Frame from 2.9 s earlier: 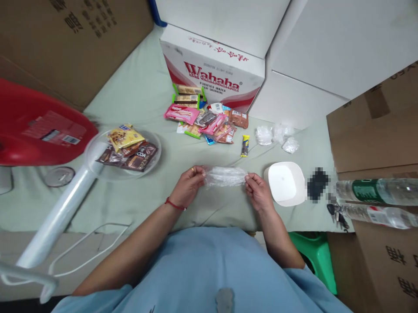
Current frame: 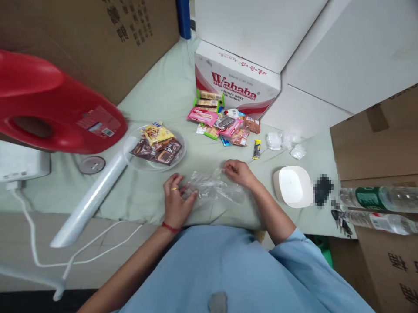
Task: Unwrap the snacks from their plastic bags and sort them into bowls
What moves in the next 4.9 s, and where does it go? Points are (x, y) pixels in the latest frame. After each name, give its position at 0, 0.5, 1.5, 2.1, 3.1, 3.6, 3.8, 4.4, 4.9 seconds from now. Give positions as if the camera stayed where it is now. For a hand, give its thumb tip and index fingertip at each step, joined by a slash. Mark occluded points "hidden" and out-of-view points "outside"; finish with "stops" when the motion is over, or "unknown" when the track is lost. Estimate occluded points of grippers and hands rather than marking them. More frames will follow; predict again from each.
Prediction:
clear plastic wrap sheet: (214, 186) (234, 178) (237, 184) (230, 183) (241, 185) (234, 185) (232, 188) (228, 195) (229, 194)
brown snack packet: (240, 136) (240, 136) (240, 136) (240, 136) (240, 136) (240, 136) (239, 136) (243, 177) (242, 176)
left hand: (197, 190)/(187, 177) (219, 176)/(207, 168) (209, 186)/(200, 184) (199, 191)/(190, 192) (226, 175)/(226, 163) (217, 181)/(218, 167) stops
right hand: (223, 170)/(223, 172) (250, 167)/(251, 170) (266, 166)/(265, 168) (267, 165)/(268, 157) (249, 220)/(241, 214) (257, 164)/(253, 162) (244, 143)/(244, 142) (254, 173)/(251, 171) (238, 182)/(238, 169)

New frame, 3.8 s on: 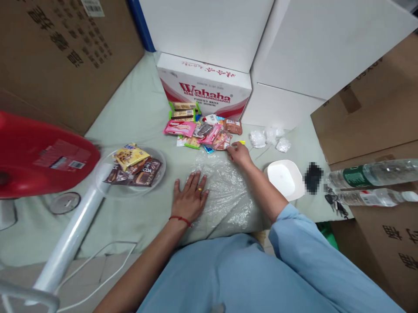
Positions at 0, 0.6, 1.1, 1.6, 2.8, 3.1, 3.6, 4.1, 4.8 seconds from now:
clear plastic wrap sheet: (223, 195) (222, 203) (222, 201) (217, 193) (209, 178) (214, 180) (222, 180) (224, 181) (219, 181)
brown snack packet: (222, 141) (230, 182) (230, 181) (221, 189) (221, 190) (224, 188) (224, 188) (225, 189) (219, 183)
left hand: (206, 191)/(207, 176) (207, 190)/(208, 176) (207, 191)/(207, 175) (198, 191)/(196, 174) (184, 175)/(183, 172) (202, 199)/(205, 196) (219, 196)/(226, 188) (219, 194)/(226, 188) (209, 186)/(190, 175)
right hand: (228, 146)/(229, 146) (241, 176)/(239, 174) (228, 188)/(226, 174) (228, 214)/(228, 197) (229, 190)/(225, 184) (228, 182)/(225, 183) (236, 168)/(235, 166) (233, 168)/(232, 169) (220, 196)/(211, 190)

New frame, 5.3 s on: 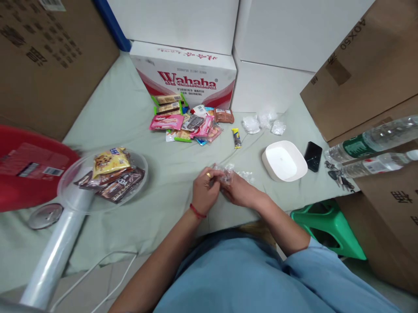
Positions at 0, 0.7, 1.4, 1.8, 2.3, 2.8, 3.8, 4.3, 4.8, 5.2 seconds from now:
clear plastic wrap sheet: (226, 175) (223, 172) (217, 170) (194, 203) (79, 187) (103, 176) stops
brown snack packet: (222, 177) (218, 173) (217, 170) (194, 203) (79, 187) (103, 176) stops
left hand: (217, 178)/(223, 175) (224, 186)/(230, 183) (191, 201)/(195, 192) (197, 204)/(195, 193) (65, 183)/(64, 178) (72, 175)/(91, 169) (117, 200)/(117, 191) (163, 209)/(170, 205) (175, 215)/(183, 212) (184, 213)/(193, 210)

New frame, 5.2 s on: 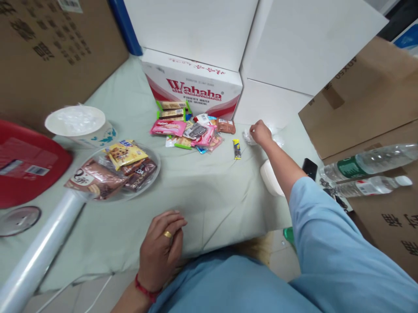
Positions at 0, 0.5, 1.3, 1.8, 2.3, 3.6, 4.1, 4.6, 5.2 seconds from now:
clear plastic wrap sheet: (250, 136) (242, 135) (217, 164) (205, 167) (207, 164) (210, 165) (219, 163) (224, 172) (215, 165)
left hand: (179, 226)/(189, 224) (195, 187)/(198, 186) (221, 173)/(218, 174) (199, 158)/(209, 161) unknown
right hand: (253, 132)/(251, 132) (250, 131)/(258, 134) (238, 156)/(239, 156) (245, 133)/(248, 124) (216, 166)/(218, 164) (221, 169)/(219, 158) (241, 156)/(243, 158) unknown

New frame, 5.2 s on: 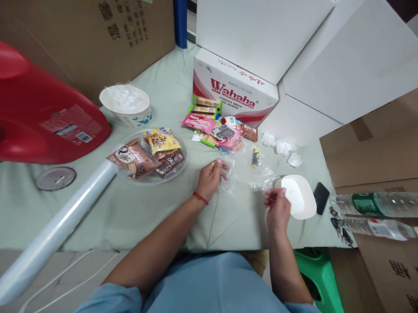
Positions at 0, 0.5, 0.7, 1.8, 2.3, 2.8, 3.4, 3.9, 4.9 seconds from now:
brown snack packet: (250, 133) (250, 133) (250, 133) (250, 133) (247, 131) (251, 170) (235, 192) (235, 192) (231, 192)
clear plastic wrap sheet: (248, 172) (237, 182) (228, 185) (228, 200) (227, 199) (229, 205) (230, 205) (232, 193) (234, 183)
left hand: (223, 158)/(228, 167) (221, 166)/(224, 171) (207, 169)/(205, 176) (214, 195)/(219, 182) (208, 195)/(213, 181) (208, 195)/(213, 181) (201, 212)/(211, 193) (199, 194)/(200, 193) (225, 204)/(238, 191)
right hand: (284, 188)/(269, 193) (253, 183)/(251, 186) (256, 190)/(255, 193) (240, 217)/(232, 206) (250, 138)/(248, 125) (252, 177)/(250, 162) (249, 221)/(245, 207) (262, 212)/(255, 210) (238, 191)/(231, 184)

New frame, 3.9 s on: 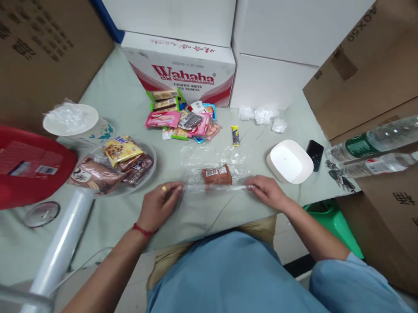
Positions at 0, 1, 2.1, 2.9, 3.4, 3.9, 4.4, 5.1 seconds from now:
brown snack packet: (217, 176) (214, 177) (214, 178) (217, 177) (210, 174) (201, 198) (202, 201) (186, 180)
clear plastic wrap sheet: (216, 178) (215, 168) (219, 177) (228, 176) (211, 174) (201, 198) (203, 200) (186, 180)
left hand: (181, 189)/(184, 187) (209, 190)/(220, 174) (187, 173)/(174, 168) (222, 191)/(231, 179) (221, 191)/(228, 185) (204, 220)/(214, 210) (200, 219)/(212, 213) (139, 226)/(153, 220)
right hand: (249, 187)/(243, 187) (222, 174)/(214, 170) (222, 187)/(208, 180) (246, 173)/(242, 165) (214, 166)/(213, 170) (199, 197)/(203, 189) (202, 185)/(202, 187) (190, 170)/(192, 170)

